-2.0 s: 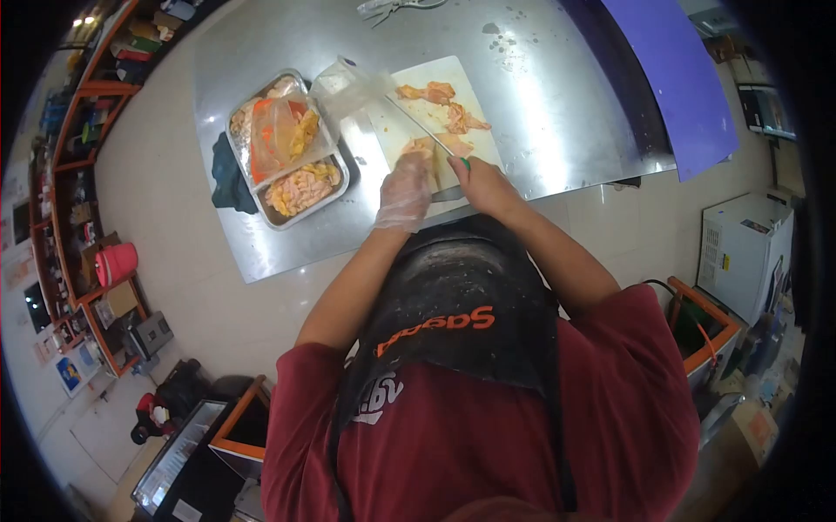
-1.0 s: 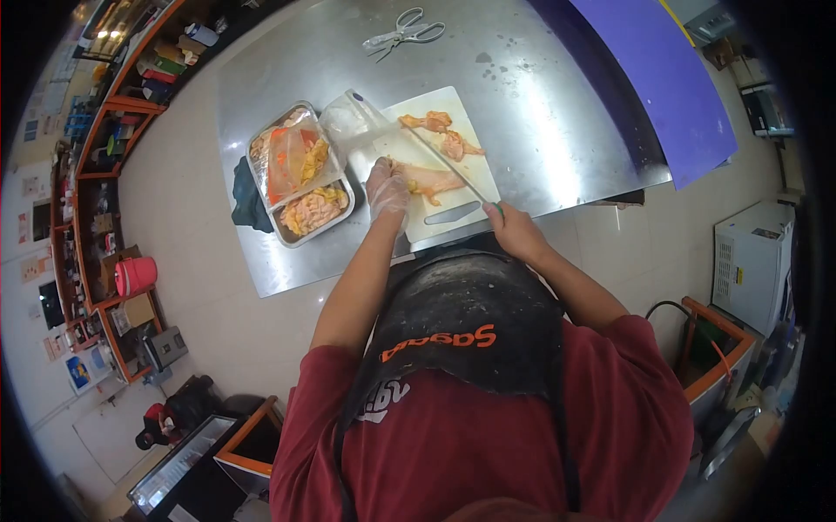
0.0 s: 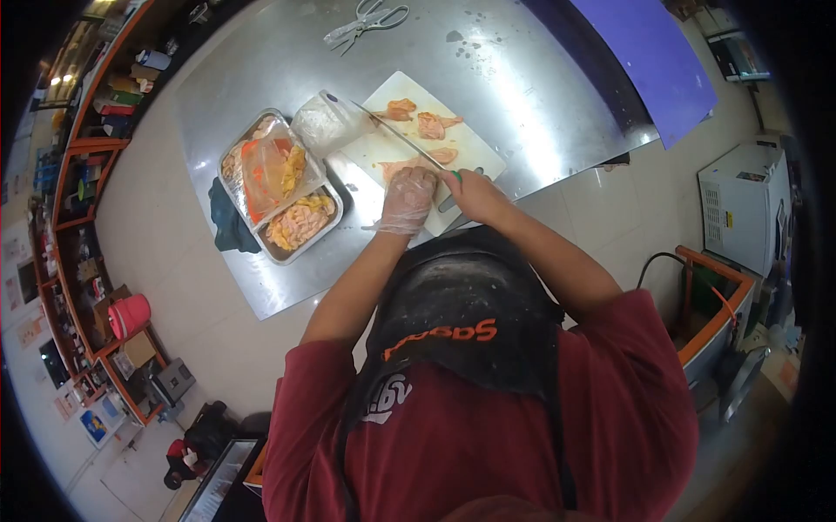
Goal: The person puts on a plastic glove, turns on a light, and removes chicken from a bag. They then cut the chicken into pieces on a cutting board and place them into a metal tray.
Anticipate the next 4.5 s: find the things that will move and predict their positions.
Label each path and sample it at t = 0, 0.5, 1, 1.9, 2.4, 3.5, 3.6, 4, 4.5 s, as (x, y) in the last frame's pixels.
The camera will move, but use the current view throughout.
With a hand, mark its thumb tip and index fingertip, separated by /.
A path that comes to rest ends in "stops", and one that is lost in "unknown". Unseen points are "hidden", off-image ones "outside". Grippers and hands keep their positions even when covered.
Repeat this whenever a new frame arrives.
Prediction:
long knife with green handle: (418, 150) (431, 158) (412, 156) (440, 159) (435, 182) (479, 168) (481, 157) (440, 174) (443, 170)
strip of raw chicken skin: (415, 163) (396, 157) (411, 175) (411, 169) (418, 175) (413, 154) (421, 150) (412, 173) (424, 169)
left hand: (429, 187)/(429, 180) (389, 139)/(393, 142) (397, 163)/(396, 163) (392, 173)/(388, 166) (401, 175)/(395, 169) (409, 151)/(405, 146) (415, 148)/(414, 140) (403, 178)/(403, 177) (413, 183)/(412, 174)
right hand: (452, 181)/(464, 191) (461, 173)/(475, 183) (464, 189)/(471, 201) (473, 190)/(484, 204) (468, 206)/(482, 214) (509, 191)/(525, 203) (514, 183)/(528, 198) (481, 200)/(492, 210) (481, 202)/(494, 211)

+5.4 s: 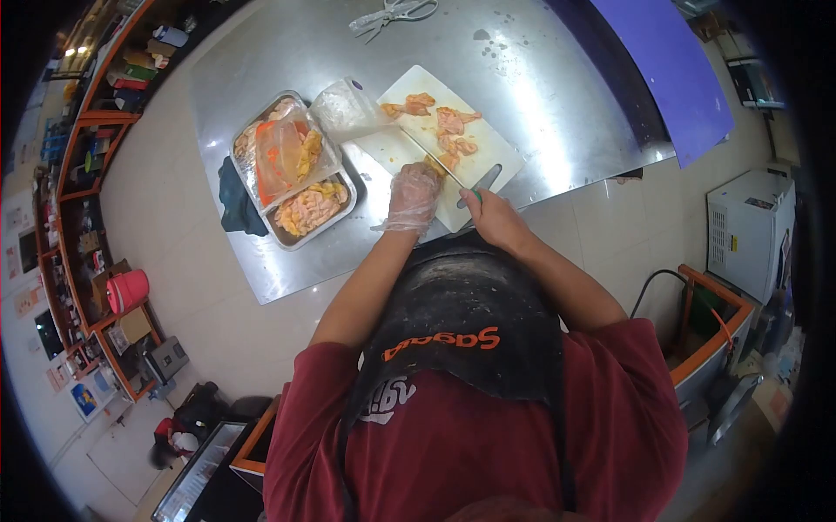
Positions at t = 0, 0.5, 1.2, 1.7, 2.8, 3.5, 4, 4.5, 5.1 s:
long knife with green handle: (440, 166) (442, 164) (501, 151) (502, 132) (353, 201) (508, 171) (528, 179) (517, 173) (514, 175)
strip of raw chicken skin: (435, 166) (432, 164) (420, 110) (436, 144) (310, 208) hidden hidden hidden hidden
bunch of cut chicken pieces: (439, 124) (439, 124) (444, 128) (447, 140) (310, 206) stops
large sheet of raw chicken skin: (306, 154) (306, 154) (306, 154) (306, 154) (306, 154) (306, 154) (299, 151) (247, 169) (222, 159)
left hand: (434, 185)/(430, 181) (425, 175)/(420, 171) (429, 132)/(419, 103) (437, 168)/(408, 148) (320, 220)/(289, 215) (334, 183)/(323, 179) (296, 147)/(288, 136) (219, 175)/(225, 170) (172, 152)/(185, 151)
right hand: (468, 192)/(473, 206) (473, 192)/(485, 202) (536, 176)/(545, 191) (528, 148)/(538, 163) (408, 205)/(433, 190) (552, 217)/(564, 222) (566, 225)/(575, 230) (556, 216)/(567, 222) (554, 218)/(565, 224)

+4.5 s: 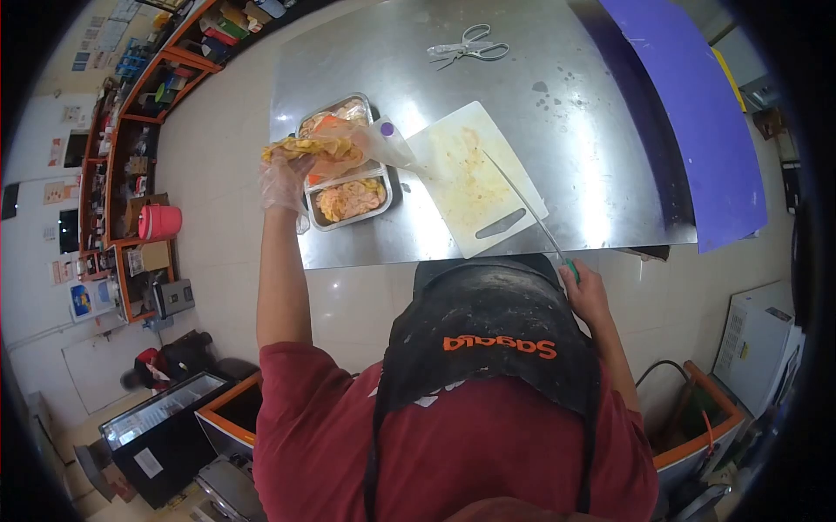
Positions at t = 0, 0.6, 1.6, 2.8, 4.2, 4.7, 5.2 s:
long knife with green handle: (537, 219) (533, 220) (528, 216) (488, 198) (507, 213) (549, 244) (562, 247)
large sheet of raw chicken skin: (307, 149) (288, 134) (265, 127) (442, 187) (457, 165) (485, 165) (481, 168)
left hand: (282, 146)/(288, 143) (248, 113)/(259, 116) (247, 101)/(246, 97) (429, 170)/(429, 163) (465, 146)/(463, 145) (484, 170)/(481, 161) (511, 190)/(500, 181)
right hand: (562, 266)/(572, 276) (559, 267)/(569, 277) (554, 263)/(565, 272) (512, 230)/(517, 260) (528, 235)/(535, 265) (573, 289)/(573, 316) (581, 288)/(580, 316)

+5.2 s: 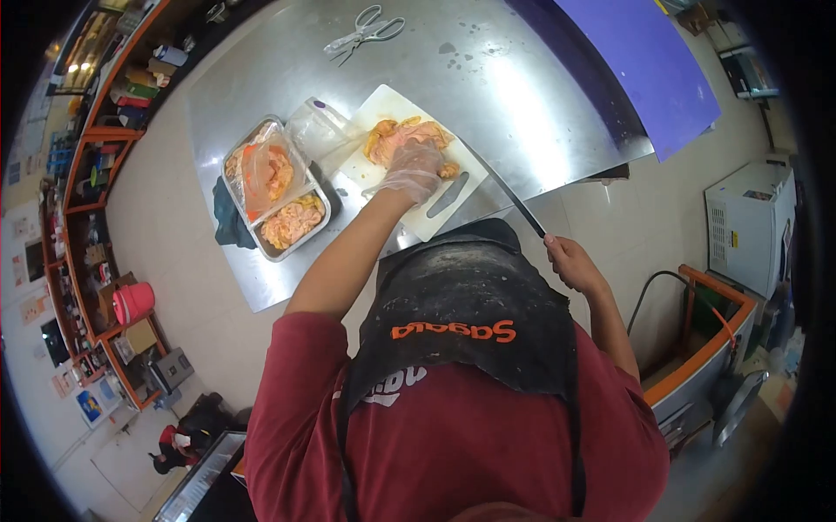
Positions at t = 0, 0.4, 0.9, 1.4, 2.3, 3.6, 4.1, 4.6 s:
long knife with green handle: (515, 200) (474, 201) (435, 207) (442, 204) (415, 202) (431, 202) (496, 191) (503, 195)
small piece of raw chicken skin: (447, 170) (419, 195) (395, 203) (391, 196) (376, 195) (309, 224) hidden hidden
left hand: (446, 160)/(433, 154) (419, 191)/(414, 199) (394, 203)/(387, 207) (382, 207)/(378, 206) (389, 219)/(390, 201) (318, 217)/(324, 221) (392, 198)/(384, 192) (325, 210)/(320, 212)
right hand: (548, 235)/(556, 263) (513, 229)/(524, 254) (479, 226)/(496, 243) (474, 226)/(495, 238) (433, 226)/(452, 237) (470, 222)/(500, 248) (533, 222)/(548, 253) (539, 226)/(549, 257)

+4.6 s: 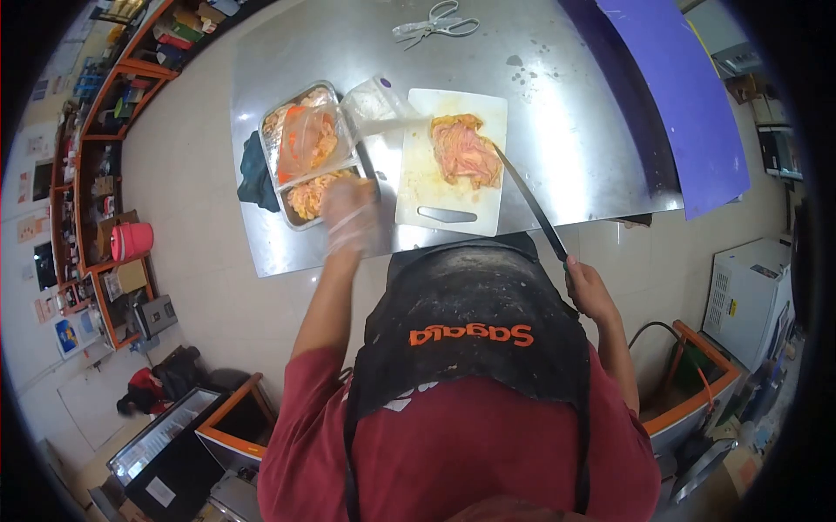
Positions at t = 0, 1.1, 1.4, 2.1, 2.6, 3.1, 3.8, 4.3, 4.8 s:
long knife with green handle: (541, 217) (507, 146) (480, 136) (460, 128) (441, 118) (457, 129) (468, 157) stops
large sheet of raw chicken skin: (464, 151) (450, 161) (458, 158) (452, 164) (455, 166) (454, 165) (445, 177) (446, 176) (438, 181)
left hand: (364, 190)/(358, 191) (430, 175)/(420, 177) (453, 152)/(438, 148) (469, 149)/(451, 152) (467, 170)/(452, 162) (455, 171)/(440, 163) (433, 172)/(426, 162) (435, 168)/(429, 159) (422, 169)/(421, 161)
right hand: (570, 254)/(572, 286) (540, 168)/(551, 182) (513, 168)/(524, 179) (499, 159)/(515, 167) (487, 148)/(503, 157) (492, 152)/(508, 161) (552, 142)/(542, 143) (548, 161)/(536, 168) (508, 207)/(516, 191)

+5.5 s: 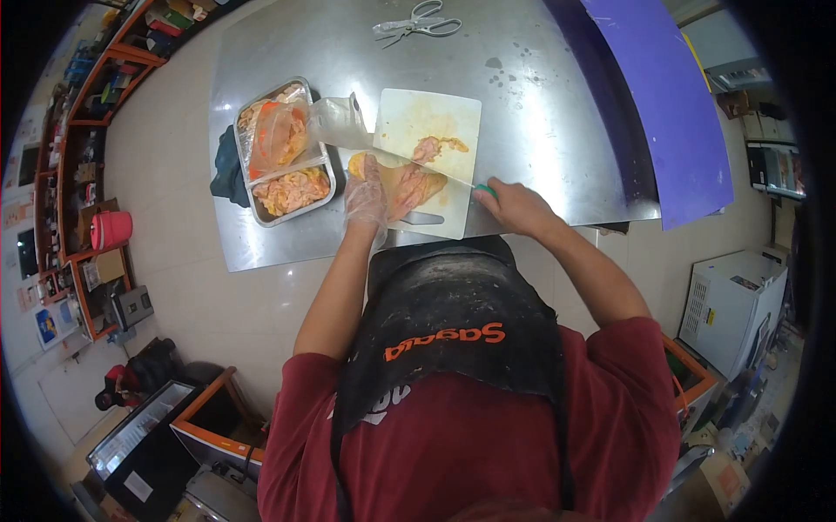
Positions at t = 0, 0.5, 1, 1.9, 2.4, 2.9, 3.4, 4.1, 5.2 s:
long knife with green handle: (441, 174) (456, 174) (464, 163) (455, 161) (444, 157) (442, 159) (468, 182) (427, 150) (438, 165)
large sheet of raw chicken skin: (406, 187) (402, 186) (383, 190) (407, 175) (397, 182) (394, 176) (391, 177) (400, 178) (423, 182)
left hand: (371, 155)/(368, 167) (385, 167)/(378, 173) (384, 163)/(382, 168) (372, 187)/(363, 187) (440, 178)/(437, 168) (442, 176)/(437, 177) (433, 168)/(423, 167) (433, 206)/(430, 195) (391, 158)/(386, 160)
right hand: (478, 192)/(494, 197) (490, 184)/(509, 198) (504, 174)/(530, 189) (488, 199)/(499, 206) (481, 193)/(495, 197) (470, 183)/(485, 184) (495, 205)/(508, 206) (465, 186)/(480, 188) (472, 185)/(487, 186)

